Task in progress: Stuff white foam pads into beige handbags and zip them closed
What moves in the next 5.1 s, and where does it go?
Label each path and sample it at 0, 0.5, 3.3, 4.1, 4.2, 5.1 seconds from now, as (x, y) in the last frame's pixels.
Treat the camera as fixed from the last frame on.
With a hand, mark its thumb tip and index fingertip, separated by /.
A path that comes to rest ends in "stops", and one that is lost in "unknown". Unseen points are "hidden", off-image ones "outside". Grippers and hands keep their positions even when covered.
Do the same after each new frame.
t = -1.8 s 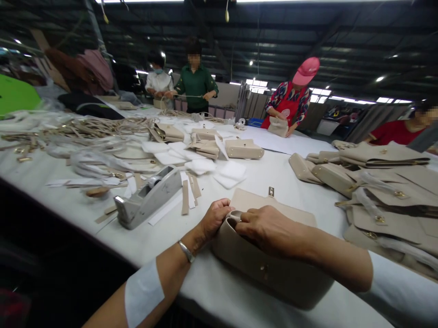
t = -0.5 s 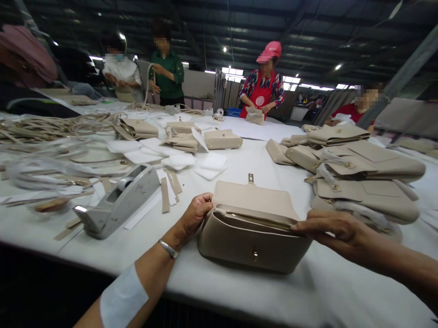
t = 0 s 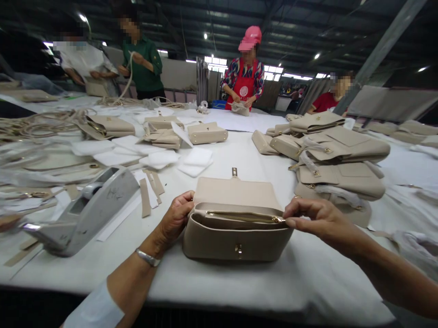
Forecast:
white foam pad: (198, 158) (198, 158) (153, 233) (214, 253) (215, 249) (257, 258)
right hand: (286, 218)/(287, 220) (253, 235)/(243, 206) outside outside outside/(221, 308) (288, 276)/(287, 249)

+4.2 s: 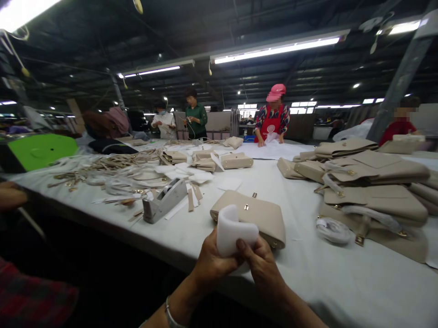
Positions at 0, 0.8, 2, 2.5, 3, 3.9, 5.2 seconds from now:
beige handbag: (255, 217) (255, 217) (254, 219) (265, 206) (258, 219) (256, 220) (255, 222)
white foam pad: (235, 232) (276, 231) hidden (290, 237) (284, 188) (253, 210) (250, 219)
left hand: (247, 254)/(239, 233) (256, 239)/(271, 231) (251, 205)/(242, 199) (263, 201)/(247, 198) (242, 220)/(244, 219) (228, 217)/(233, 216) (229, 229)/(238, 227)
right hand: (238, 241)/(232, 237) (282, 245)/(273, 216) unknown

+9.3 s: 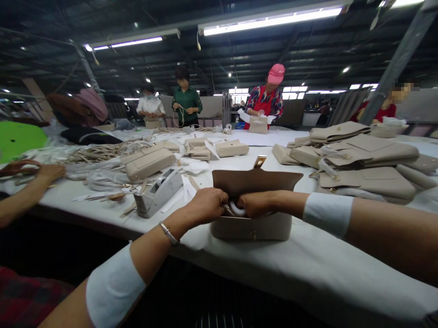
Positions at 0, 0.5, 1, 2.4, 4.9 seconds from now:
beige handbag: (251, 216) (252, 214) (252, 218) (258, 211) (269, 213)
left hand: (220, 209)/(224, 209) (223, 208)/(225, 210) (224, 210)/(226, 209) (277, 214)/(266, 214) unknown
right hand: (250, 216)/(244, 216) (239, 213)/(242, 215) (240, 217)/(237, 222) (280, 214)/(275, 200) (288, 210)/(285, 212)

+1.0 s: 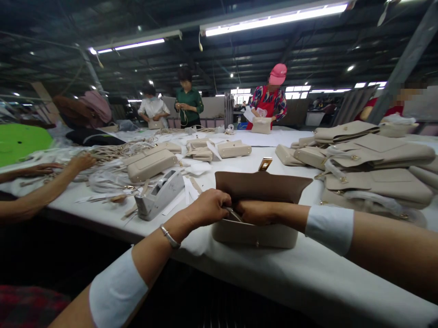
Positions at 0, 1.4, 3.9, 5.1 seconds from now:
beige handbag: (256, 221) (262, 215) (274, 216) (272, 217)
left hand: (226, 213)/(229, 212) (282, 218)/(270, 217) unknown
right hand: (243, 221)/(240, 225) (285, 217)/(280, 203) (294, 213)/(291, 215) (300, 210)/(299, 218)

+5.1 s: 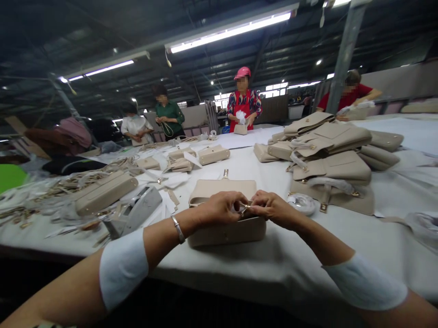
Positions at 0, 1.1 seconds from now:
left hand: (241, 216)/(246, 207) (236, 201)/(234, 201)

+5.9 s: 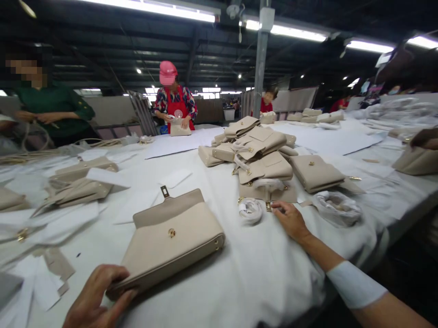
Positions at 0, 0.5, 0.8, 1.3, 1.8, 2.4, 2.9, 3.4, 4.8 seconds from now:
beige handbag: (170, 241) (177, 254) (177, 265) (164, 297) (162, 309) (160, 277) (169, 318) (170, 303) (182, 259)
white foam pad: hidden (61, 227) (61, 227) (61, 227) (61, 227) (61, 227) (61, 227) (61, 227) (138, 189)
left hand: (133, 287)/(129, 280) outside outside outside/(105, 312) outside outside outside outside (118, 203)/(121, 195)
right hand: (277, 211)/(273, 208) (181, 213)/(183, 213) (183, 241)/(182, 235) (168, 271)/(157, 272) (103, 324)/(100, 324) (109, 312)/(122, 295) (88, 327)/(100, 321) (161, 272)/(152, 279) (221, 233)/(206, 236)

